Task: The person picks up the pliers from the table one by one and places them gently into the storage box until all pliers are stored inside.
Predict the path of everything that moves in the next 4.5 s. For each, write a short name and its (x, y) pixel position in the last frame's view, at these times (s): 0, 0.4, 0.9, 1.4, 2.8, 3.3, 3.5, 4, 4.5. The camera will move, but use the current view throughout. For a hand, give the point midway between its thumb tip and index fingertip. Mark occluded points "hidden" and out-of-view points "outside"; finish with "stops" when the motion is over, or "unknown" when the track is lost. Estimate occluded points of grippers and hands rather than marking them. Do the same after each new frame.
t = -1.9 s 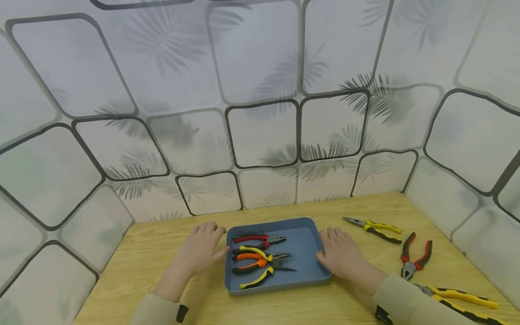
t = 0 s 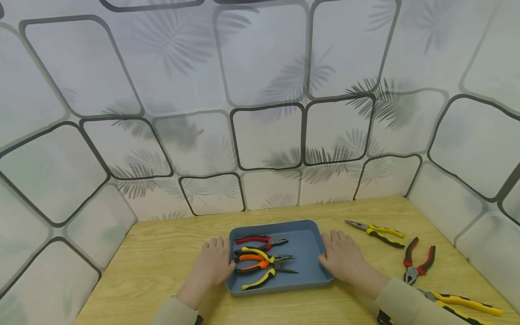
right hand: (324, 247) (323, 246) (323, 246) (324, 244) (330, 228) (337, 227) (340, 226) (346, 225) (352, 226)

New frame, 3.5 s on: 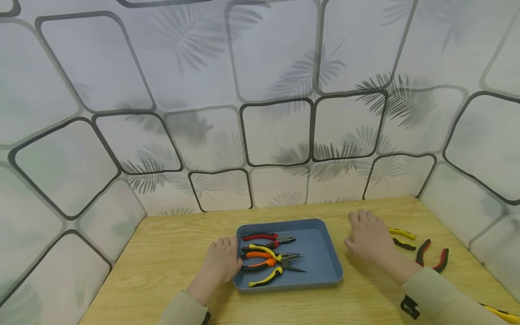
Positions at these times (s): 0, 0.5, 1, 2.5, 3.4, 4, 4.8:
right hand: (349, 229) (356, 228) (362, 229) (382, 227) (384, 230) stops

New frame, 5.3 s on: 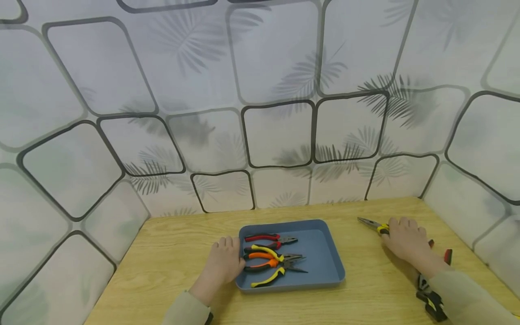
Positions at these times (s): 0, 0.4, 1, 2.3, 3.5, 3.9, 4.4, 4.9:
yellow and black needle-nose pliers: (384, 229) (383, 226) (375, 224) (354, 224) (338, 227) (332, 229) (326, 232) (318, 234)
right hand: (388, 231) (385, 227) (377, 224) (357, 225) (340, 228) (334, 230) (329, 232) (320, 232)

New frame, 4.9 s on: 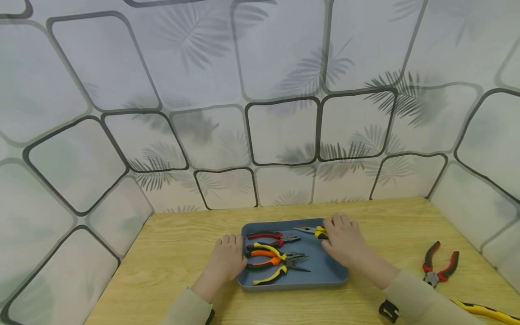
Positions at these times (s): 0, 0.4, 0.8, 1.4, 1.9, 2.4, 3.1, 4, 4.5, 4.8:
yellow and black needle-nose pliers: (321, 233) (316, 235) (311, 235) (306, 235) (303, 236) (300, 236) stops
right hand: (324, 232) (318, 235) (314, 236) (310, 237) (307, 237) (304, 237) stops

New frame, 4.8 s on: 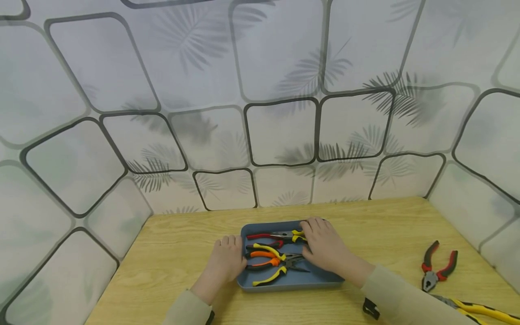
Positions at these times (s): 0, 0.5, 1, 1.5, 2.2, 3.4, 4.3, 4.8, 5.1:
right hand: (302, 235) (304, 237) (307, 237) (313, 236) (326, 234) (342, 232) (353, 231) (358, 231) (363, 233)

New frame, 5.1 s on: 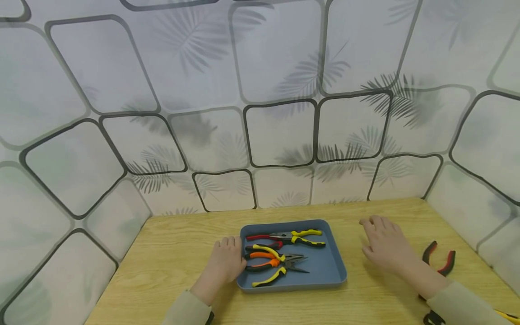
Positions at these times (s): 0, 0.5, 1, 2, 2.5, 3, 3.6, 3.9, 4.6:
right hand: (361, 233) (366, 234) (373, 236) (389, 240) (397, 244) (405, 247) (416, 251) (422, 252) (430, 254)

